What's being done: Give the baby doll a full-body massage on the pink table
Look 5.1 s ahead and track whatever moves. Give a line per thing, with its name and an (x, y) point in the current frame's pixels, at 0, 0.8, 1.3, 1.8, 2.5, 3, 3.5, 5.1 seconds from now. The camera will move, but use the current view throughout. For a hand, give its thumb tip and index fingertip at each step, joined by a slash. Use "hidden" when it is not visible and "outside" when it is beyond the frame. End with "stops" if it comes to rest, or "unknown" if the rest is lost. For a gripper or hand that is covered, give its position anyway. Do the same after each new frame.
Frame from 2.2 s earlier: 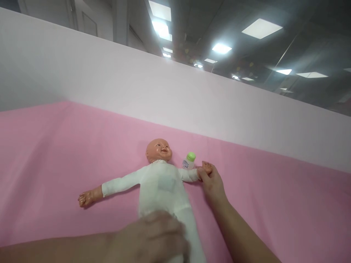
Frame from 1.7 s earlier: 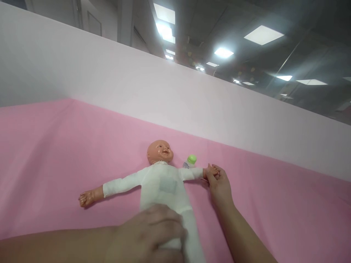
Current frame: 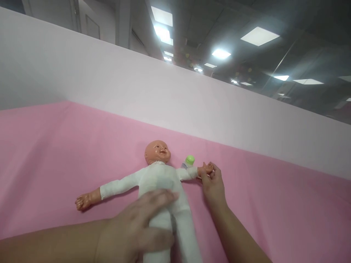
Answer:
left hand: outside/(173, 249) (155, 219)/(169, 205) unknown
right hand: (200, 170)/(207, 164) (173, 190)/(175, 170) (202, 168)/(204, 164) (203, 169)/(209, 164) (172, 192)/(176, 170) (200, 169)/(202, 167) (198, 171)/(206, 162) (201, 169)/(209, 165)

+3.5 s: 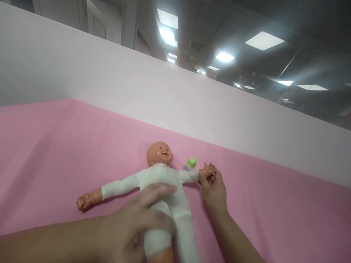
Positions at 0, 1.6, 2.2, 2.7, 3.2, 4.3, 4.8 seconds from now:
baby doll with white cloth body: (162, 194) (162, 194) (162, 194) (162, 194) (162, 195) (162, 194) (155, 191)
left hand: (155, 252)/(173, 236) outside/(175, 248) (150, 210)/(168, 198) unknown
right hand: (200, 174)/(208, 166) (203, 172)/(211, 169) (177, 189)/(175, 175) (204, 173)/(206, 172) (200, 176)/(210, 170) (202, 172)/(203, 168) (200, 183)/(201, 182)

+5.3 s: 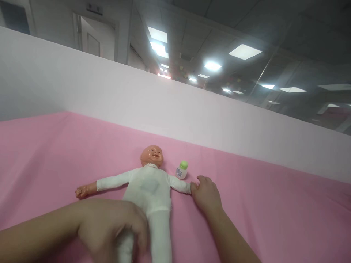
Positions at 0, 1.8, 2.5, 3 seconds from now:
right hand: (194, 183)/(195, 181) (163, 214)/(156, 207) (140, 240)/(145, 195) outside/(128, 252)

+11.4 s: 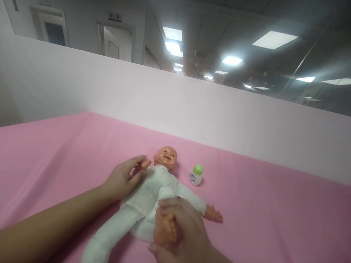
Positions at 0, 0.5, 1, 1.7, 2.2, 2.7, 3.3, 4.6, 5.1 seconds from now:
baby doll with white cloth body: (154, 194) (152, 194) (152, 195) (152, 195) (153, 193) (152, 193) (156, 191) (138, 194) (144, 195)
left hand: (145, 169)/(147, 159) (124, 157)/(120, 152) (126, 155)/(122, 145) (148, 178)/(156, 171) (133, 157)/(132, 151) (126, 158)/(123, 160) (149, 176)/(146, 173) unknown
right hand: (154, 245)/(162, 220) (134, 242)/(145, 222) outside/(139, 243) (159, 234)/(158, 203) (138, 262)/(135, 240) unknown

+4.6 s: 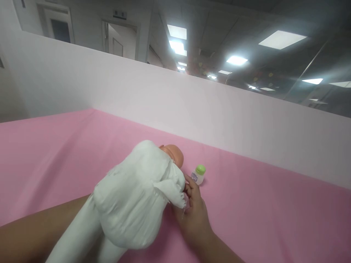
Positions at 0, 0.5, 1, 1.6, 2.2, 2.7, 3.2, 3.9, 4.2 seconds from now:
baby doll with white cloth body: (140, 191) (146, 192) (163, 197) (167, 194) (167, 184) (167, 183) (167, 182) (161, 189) (161, 190)
right hand: (173, 203)/(182, 178) (191, 201)/(184, 186) (192, 200)/(184, 200) (193, 197)/(189, 199) (164, 211)/(175, 185) (167, 216)/(177, 183) (176, 220)/(184, 179) (174, 207)/(179, 185) (174, 208)/(181, 183)

